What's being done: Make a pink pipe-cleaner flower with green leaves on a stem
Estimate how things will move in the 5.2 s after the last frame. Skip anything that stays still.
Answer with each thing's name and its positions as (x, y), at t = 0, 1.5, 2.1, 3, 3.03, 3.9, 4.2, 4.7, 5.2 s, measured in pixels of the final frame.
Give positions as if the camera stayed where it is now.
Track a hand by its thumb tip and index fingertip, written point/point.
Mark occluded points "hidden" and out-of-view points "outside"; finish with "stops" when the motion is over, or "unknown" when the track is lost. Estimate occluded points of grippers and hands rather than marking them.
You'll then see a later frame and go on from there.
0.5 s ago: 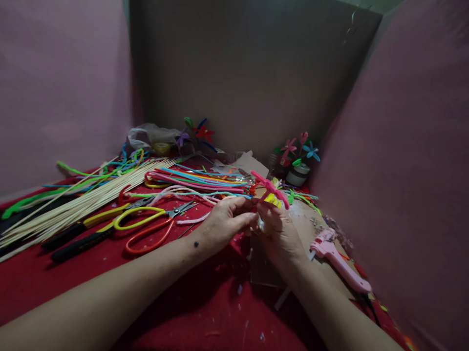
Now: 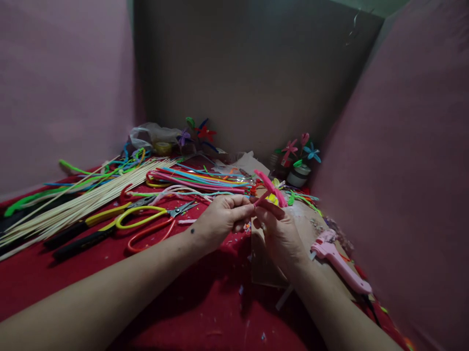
pink pipe-cleaner flower: (270, 189) (271, 192) (272, 196) (274, 193) (274, 193) (268, 190) (272, 194) (269, 191) (274, 201)
left hand: (260, 207)/(254, 220) (258, 212)/(252, 223) (251, 215)/(251, 220) (259, 212)/(256, 220) (259, 213)/(256, 219) (255, 209)/(252, 216) (255, 218)/(257, 216) (257, 212)/(252, 219) (251, 218)/(253, 221)

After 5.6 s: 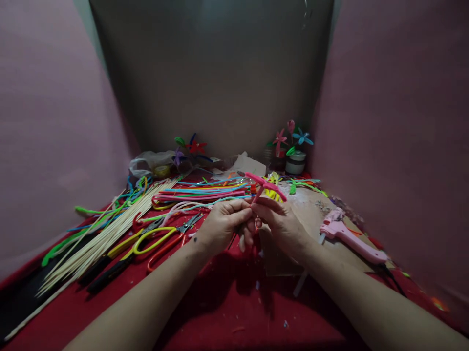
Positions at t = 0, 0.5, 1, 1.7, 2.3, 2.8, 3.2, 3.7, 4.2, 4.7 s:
pink pipe-cleaner flower: (264, 185) (266, 187) (266, 188) (269, 187) (265, 185) (267, 187) (265, 186) (288, 207) (288, 210) (289, 213)
left hand: (255, 210)/(253, 219) (255, 207)/(259, 222) (251, 212)/(253, 214) (257, 216)/(259, 221) (255, 210)/(254, 217) (254, 212)/(255, 213) (261, 214)/(258, 220) (282, 228)/(275, 237) (271, 231)/(272, 235) (270, 231)/(269, 233)
right hand: (253, 208)/(247, 204) (256, 207)/(252, 203) (254, 208)/(251, 205) (257, 207)/(257, 205) (255, 208)/(252, 203) (256, 204)/(254, 205) (259, 211)/(251, 211) (276, 237)/(281, 229) (276, 248)/(280, 228) (279, 252)/(271, 252)

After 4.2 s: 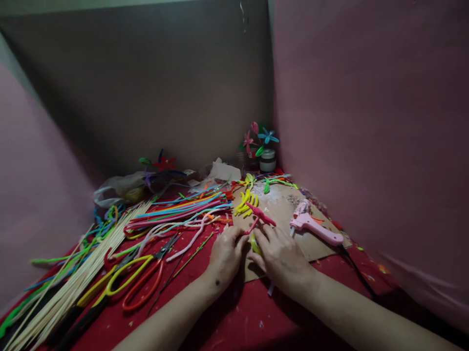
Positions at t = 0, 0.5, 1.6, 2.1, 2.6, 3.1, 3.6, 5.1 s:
left hand: (246, 238)/(248, 242) (244, 239)/(244, 241) (176, 215)/(178, 215) (178, 220)/(180, 220) (178, 221)/(182, 222) (181, 221)/(183, 222) (181, 222)/(183, 224) (191, 219)/(194, 219)
right hand: (252, 254)/(254, 233) (245, 264)/(239, 265) (190, 310)/(184, 310) unknown

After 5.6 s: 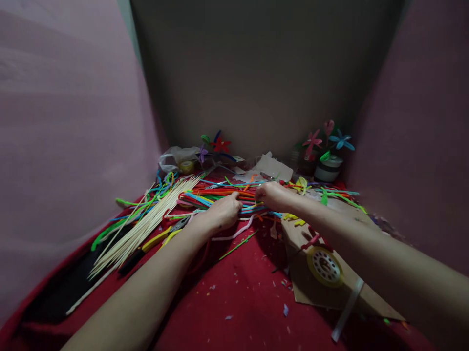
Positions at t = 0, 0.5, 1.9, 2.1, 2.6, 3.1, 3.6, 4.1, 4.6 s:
pair of green pipe cleaners: hidden hidden (228, 189) (232, 182) (252, 149) (260, 206) (259, 212) (266, 213) (262, 216)
left hand: (238, 213)/(238, 216) (234, 215)/(237, 217) (222, 205)/(223, 194) (222, 204)/(221, 192) (224, 191)/(229, 184) (262, 199)/(261, 200) (262, 209)/(258, 210) (265, 214)/(261, 213) (266, 218)/(263, 219)
right hand: (262, 199)/(256, 202) (244, 197)/(241, 196) (238, 192)/(238, 193) (247, 182)/(245, 184) (254, 144)/(257, 142) (258, 204)/(258, 203) (260, 214)/(261, 215) (265, 216)/(266, 219) (265, 219)/(267, 225)

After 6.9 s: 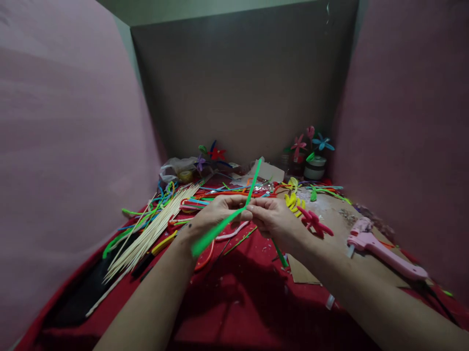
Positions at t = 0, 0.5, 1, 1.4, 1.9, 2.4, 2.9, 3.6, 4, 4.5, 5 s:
pair of green pipe cleaners: (246, 208) (244, 212) (245, 211) (248, 213) (245, 223) (252, 218) (253, 214) (258, 217) (254, 225) (251, 238) (266, 243)
left hand: (257, 217)/(262, 208) (243, 195)/(244, 201) (237, 190)/(233, 200) (248, 202)/(245, 212) (240, 196)/(232, 207) (259, 210)/(250, 218) (257, 205)/(251, 216) (256, 214)/(263, 215) (251, 224)/(253, 229) (252, 238)/(245, 243) (261, 240)/(267, 239)
right hand: (245, 208)/(251, 216) (243, 214)/(244, 221) (244, 216)/(243, 223) (247, 214)/(244, 220) (259, 247)/(255, 259) (252, 222)/(253, 222) (252, 219)/(252, 224) (260, 218)/(258, 224) (255, 227)/(259, 233) (263, 245)/(262, 261) (269, 248)/(274, 261)

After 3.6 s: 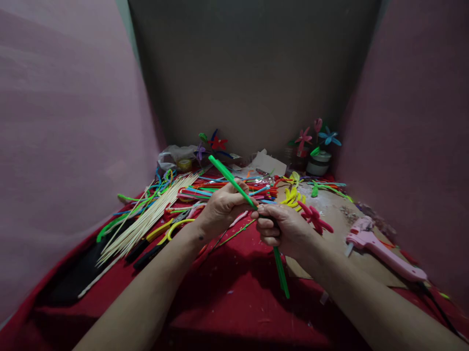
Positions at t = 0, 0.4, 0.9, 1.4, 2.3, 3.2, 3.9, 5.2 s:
pair of green pipe cleaners: (256, 209) (252, 217) (248, 230) (264, 236) (267, 220) (259, 208) (245, 204) (247, 214)
left hand: (255, 206)/(262, 207) (249, 216)/(250, 221) (249, 230)/(242, 235) (259, 233)/(265, 232) (273, 227)/(266, 230) (262, 211)/(251, 216) (249, 208)/(247, 212) (250, 209)/(242, 215)
right hand: (258, 210)/(256, 216) (253, 219)/(257, 226) (260, 238)/(258, 254) (267, 242)/(272, 255) (275, 229)/(279, 253) (262, 238)/(273, 255) (252, 223)/(255, 236) (251, 213)/(256, 229)

